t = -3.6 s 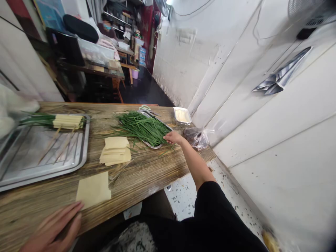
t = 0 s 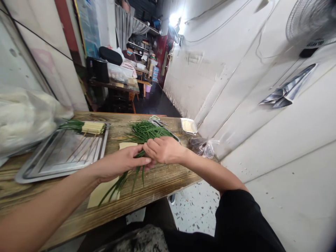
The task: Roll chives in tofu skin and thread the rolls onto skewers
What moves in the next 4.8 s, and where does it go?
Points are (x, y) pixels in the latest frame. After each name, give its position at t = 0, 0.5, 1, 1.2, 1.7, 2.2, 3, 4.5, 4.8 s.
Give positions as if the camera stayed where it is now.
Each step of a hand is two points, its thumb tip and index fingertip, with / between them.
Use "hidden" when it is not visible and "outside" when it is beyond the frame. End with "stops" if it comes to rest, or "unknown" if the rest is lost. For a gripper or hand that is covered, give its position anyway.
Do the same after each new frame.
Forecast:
bunch of green chives: (129, 172) (113, 180) (113, 181) (113, 184) (118, 186) (117, 192) (114, 190) (122, 192) (119, 192)
left hand: (157, 162)/(154, 157) (135, 156)/(131, 164) (129, 161)/(129, 167) (131, 162)/(131, 167) (136, 163)/(135, 165) (138, 169)/(137, 173) (132, 171)/(136, 176) (139, 169)/(138, 174) (137, 167)/(137, 174)
right hand: (143, 155)/(146, 149) (147, 152)/(138, 139) (140, 137)/(144, 135) (137, 142)/(137, 147) (126, 157)/(135, 166) (126, 160)/(133, 165) (145, 161)/(139, 171) (134, 165)/(131, 166) (142, 159)/(136, 155)

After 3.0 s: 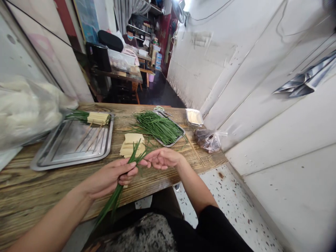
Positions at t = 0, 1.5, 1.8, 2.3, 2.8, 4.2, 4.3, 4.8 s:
bunch of green chives: (122, 181) (129, 182) (126, 182) (126, 182) (127, 183) (128, 185) (128, 185) (125, 184)
left hand: (138, 163)/(142, 168) (145, 161)/(144, 166) (143, 159)/(143, 165) (143, 159)/(143, 166) (146, 159)/(140, 166) (149, 162)/(147, 168) (149, 162)/(148, 168) (147, 161)/(147, 166)
right hand: (151, 152)/(145, 162) (140, 157)/(137, 157) (147, 151)/(142, 146) (147, 152)/(140, 143) (142, 157)/(142, 156) (144, 148)/(145, 148) (143, 147)/(147, 149) (213, 125)/(209, 129)

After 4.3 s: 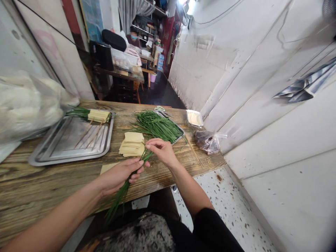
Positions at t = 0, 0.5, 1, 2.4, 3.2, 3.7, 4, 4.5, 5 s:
bunch of green chives: (127, 183) (123, 182) (132, 181) (126, 176) (129, 178) stops
single chive stalk: hidden (191, 140) (152, 144) hidden hidden hidden hidden hidden hidden
left hand: (148, 161)/(147, 167) (146, 160)/(146, 165) (145, 160)/(143, 159) (146, 155)/(139, 163) (149, 158)/(142, 164) (150, 157)/(141, 165) (149, 157)/(145, 165) stops
right hand: (143, 146)/(146, 148) (213, 127)/(209, 130) (163, 135)/(159, 138) (144, 149)/(147, 153) (142, 151)/(146, 155) (142, 153)/(147, 157) (145, 150)/(145, 151) (149, 149)/(144, 143) (148, 150)/(144, 140)

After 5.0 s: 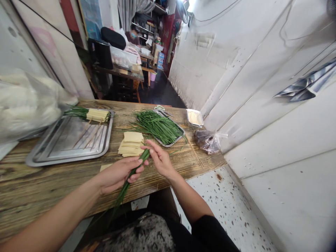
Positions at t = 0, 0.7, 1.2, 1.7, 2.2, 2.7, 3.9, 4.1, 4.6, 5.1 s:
bunch of green chives: (128, 181) (128, 182) (117, 191) (108, 185) (136, 156) (139, 143) (132, 157) (132, 155) (125, 145) (123, 154)
left hand: (148, 159)/(145, 165) (148, 156)/(144, 164) (149, 169)/(136, 172) (145, 169)/(136, 172) (141, 162)/(130, 163) (138, 144)/(135, 150) unknown
right hand: (148, 150)/(143, 140) (145, 152)/(139, 153) (140, 166)/(138, 163) (141, 166)/(146, 164) (139, 157)/(144, 161) (136, 143)/(140, 148) (136, 159)/(141, 161) (138, 156)/(142, 161) (125, 153)/(125, 162) (123, 160)/(121, 157)

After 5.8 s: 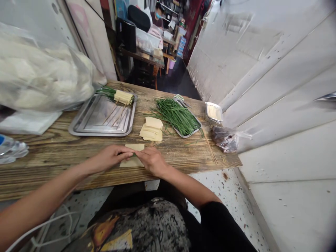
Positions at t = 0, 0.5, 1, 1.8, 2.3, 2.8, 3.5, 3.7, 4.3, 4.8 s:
left hand: (135, 154)/(131, 160) (126, 162)/(130, 161) (126, 163)/(132, 164) (127, 163)/(133, 163) (128, 160)/(132, 163) (126, 160)/(131, 162) (130, 154)/(129, 155) (129, 154)/(128, 158) (126, 162)/(131, 160) (130, 159)/(131, 162)
right hand: (138, 157)/(132, 155) (138, 162)/(133, 159) (142, 160)/(139, 157) (134, 164)/(138, 164) (134, 164)/(135, 159) (135, 161)/(135, 162) (138, 156)/(138, 157) (135, 160)/(135, 161) (134, 162)/(135, 163) (132, 161)/(136, 164)

